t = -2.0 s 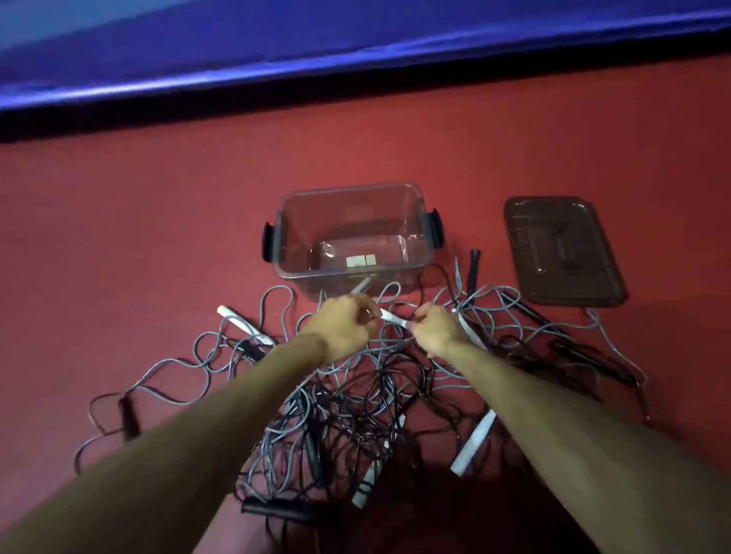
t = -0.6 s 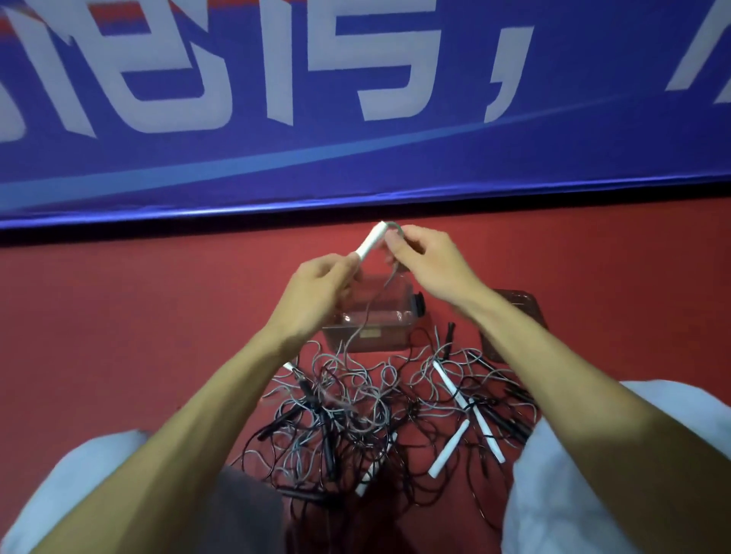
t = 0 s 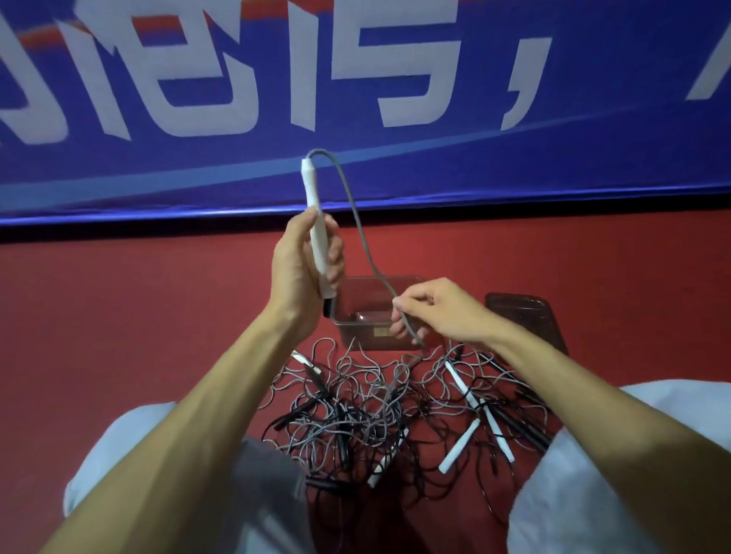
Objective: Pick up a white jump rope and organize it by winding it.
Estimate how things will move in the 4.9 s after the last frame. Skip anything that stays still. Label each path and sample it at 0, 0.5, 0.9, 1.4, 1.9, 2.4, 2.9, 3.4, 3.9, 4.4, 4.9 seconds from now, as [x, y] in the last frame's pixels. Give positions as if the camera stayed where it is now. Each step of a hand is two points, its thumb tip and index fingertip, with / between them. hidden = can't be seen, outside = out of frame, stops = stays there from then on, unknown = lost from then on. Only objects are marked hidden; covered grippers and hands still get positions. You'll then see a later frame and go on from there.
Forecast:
white-handled jump rope with gray cord: [320, 234] [359, 275] [404, 304] [360, 286] [324, 274] [386, 306] [360, 286] [319, 257] [332, 272] [390, 296] [349, 280]
left hand: [319, 211]/[335, 233] [383, 276]/[395, 289] [433, 317]/[444, 310] [392, 266]/[399, 267] [339, 235]/[345, 238] [412, 303]/[429, 309] [383, 265]/[394, 268] [332, 212]/[340, 213] [350, 253]/[344, 224] [414, 302]/[415, 309] [374, 260]/[374, 271]
right hand: [395, 302]/[395, 322] [440, 240]/[438, 244] [454, 231]/[457, 229] [431, 259]/[423, 258] [390, 313]/[385, 309] [438, 238]/[440, 229] [436, 258]/[431, 251] [387, 327]/[378, 326] [418, 271]/[405, 251] [424, 257]/[429, 244] [401, 282]/[391, 314]

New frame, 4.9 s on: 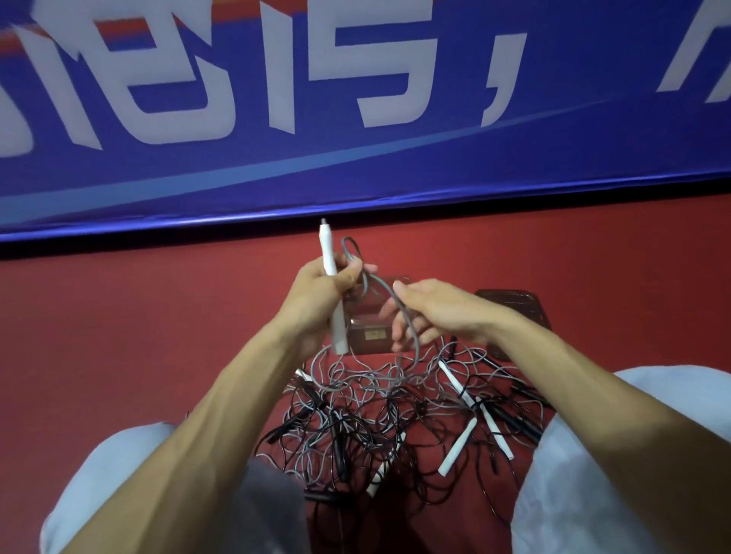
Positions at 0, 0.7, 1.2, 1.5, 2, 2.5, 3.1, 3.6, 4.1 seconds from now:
white-handled jump rope with gray cord: [336, 286] [296, 285] [377, 315] [357, 301] [288, 275] [245, 266] [283, 272] [326, 296] [373, 310]
left hand: [361, 263]/[362, 275] [299, 249]/[306, 251] [407, 312]/[417, 318] [387, 283]/[394, 287] [307, 243]/[313, 242] [252, 224]/[255, 226] [296, 235]/[298, 234] [340, 261]/[350, 265] [401, 298]/[414, 307]
right hand: [390, 285]/[381, 319] [398, 276]/[394, 273] [420, 249]/[418, 249] [418, 253]/[410, 262] [388, 306]/[382, 304] [420, 330]/[398, 331] [388, 281]/[386, 294] [410, 254]/[405, 261] [441, 231]/[443, 235]

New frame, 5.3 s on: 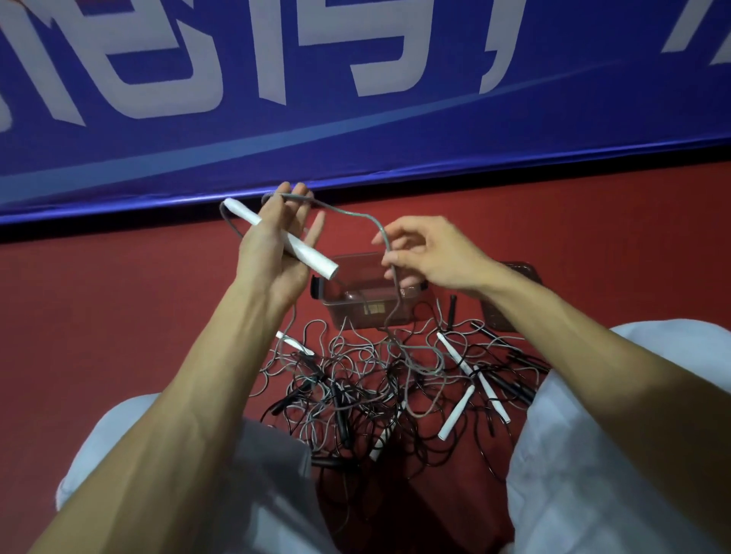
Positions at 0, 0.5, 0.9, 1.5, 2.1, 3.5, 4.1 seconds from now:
white-handled jump rope with gray cord: [286, 240] [373, 291] [350, 264] [279, 236] [342, 266] [325, 254] [262, 239]
left hand: [289, 195]/[297, 188] [407, 285]/[421, 284] [377, 239]/[388, 242] [275, 184]/[286, 181] [368, 255]/[381, 248] [341, 217]/[351, 221] [257, 194]/[268, 194]
right hand: [386, 258]/[374, 246] [436, 186]/[434, 176] [421, 216]/[412, 217] [385, 315]/[376, 311] [390, 246]/[386, 237] [396, 246]/[387, 256] [392, 270]/[385, 281]

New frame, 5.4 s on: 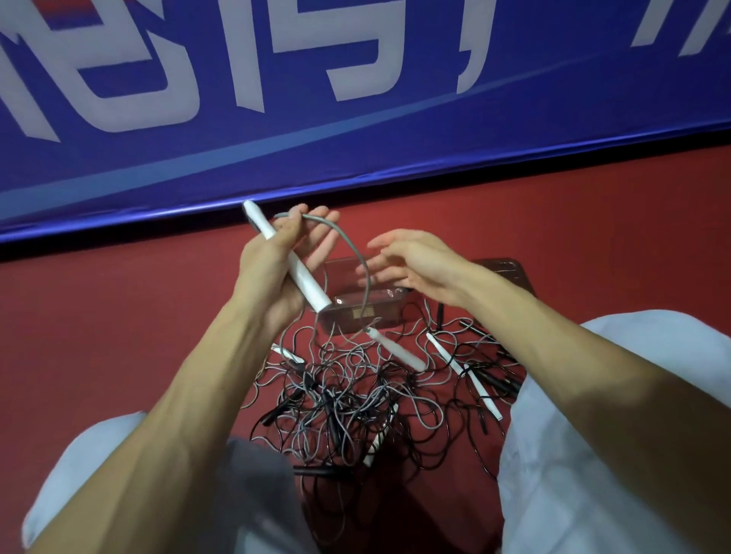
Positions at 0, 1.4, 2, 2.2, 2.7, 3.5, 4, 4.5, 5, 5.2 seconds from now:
white-handled jump rope with gray cord: [290, 258] [358, 287] [346, 258] [349, 272] [345, 270] [360, 246] [265, 202] [241, 202] [349, 292] [377, 304]
left hand: [303, 212]/[312, 210] [367, 276]/[380, 275] [353, 262]/[342, 283] [353, 272]/[341, 281] [349, 277]/[335, 287] [363, 254]/[341, 279] [292, 201]/[295, 222] [259, 194]/[261, 221] [351, 255]/[320, 311] [384, 288]/[343, 319]
right hand: [382, 256]/[364, 251] [403, 209]/[396, 210] [393, 204]/[397, 231] [373, 206]/[361, 236] [358, 231]/[392, 257] [407, 184]/[423, 218] [349, 255]/[368, 281] [356, 279]/[367, 298] [365, 254]/[381, 244] [369, 259]/[394, 249]

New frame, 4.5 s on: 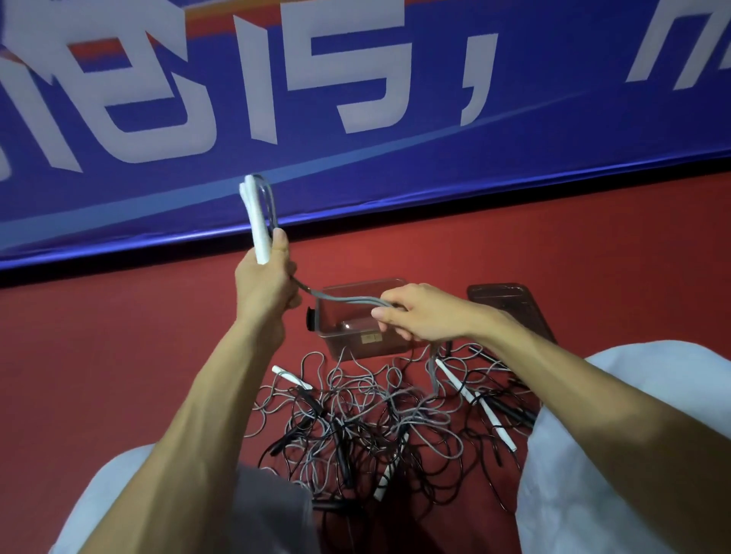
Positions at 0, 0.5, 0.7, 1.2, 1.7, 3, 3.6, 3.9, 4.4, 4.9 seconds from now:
white-handled jump rope with gray cord: [263, 234] [365, 321] [393, 333] [355, 257] [348, 289] [375, 278] [323, 251] [333, 267] [386, 315] [399, 300]
left hand: [279, 226]/[281, 252] [368, 286]/[336, 340] [401, 318]/[360, 348] [321, 262]/[336, 250] [315, 271]/[316, 301] [338, 265]/[354, 280] [297, 265]/[312, 282] [304, 259]/[316, 284] [364, 274]/[339, 317] [404, 329]/[387, 277]
right hand: [371, 307]/[382, 326] [381, 284]/[396, 274] [384, 289]/[408, 278] [376, 285]/[377, 295] [372, 304]/[365, 296] [378, 284]/[368, 291] [382, 329]/[382, 335] [378, 282]/[366, 270] [389, 283]/[390, 291] [395, 274]/[398, 289]

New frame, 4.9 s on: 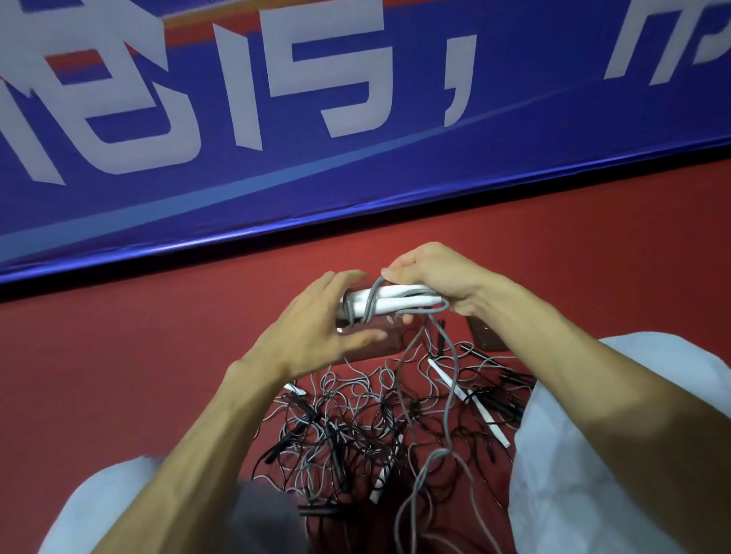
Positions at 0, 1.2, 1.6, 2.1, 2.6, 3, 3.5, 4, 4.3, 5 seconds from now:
white-handled jump rope with gray cord: [383, 303] [333, 282] [364, 334] [386, 313] [335, 250] [323, 256] [355, 319] [376, 315] [335, 259] [310, 271]
left hand: [387, 331]/[370, 280] [335, 299]/[329, 282] [348, 354]/[347, 334] [377, 330]/[373, 325] [324, 258]/[334, 237] [330, 268]/[306, 265] [340, 338]/[343, 314] [376, 322]/[365, 320] [323, 258]/[322, 228] [317, 287]/[293, 274]
right hand: [377, 277]/[381, 291] [370, 301]/[353, 300] [350, 297]/[346, 296] [372, 268]/[380, 271] [363, 286]/[358, 292] [380, 313]/[382, 316] [364, 289]/[353, 289] [369, 282]/[380, 275] [358, 271]/[350, 271] [374, 309]/[378, 311]

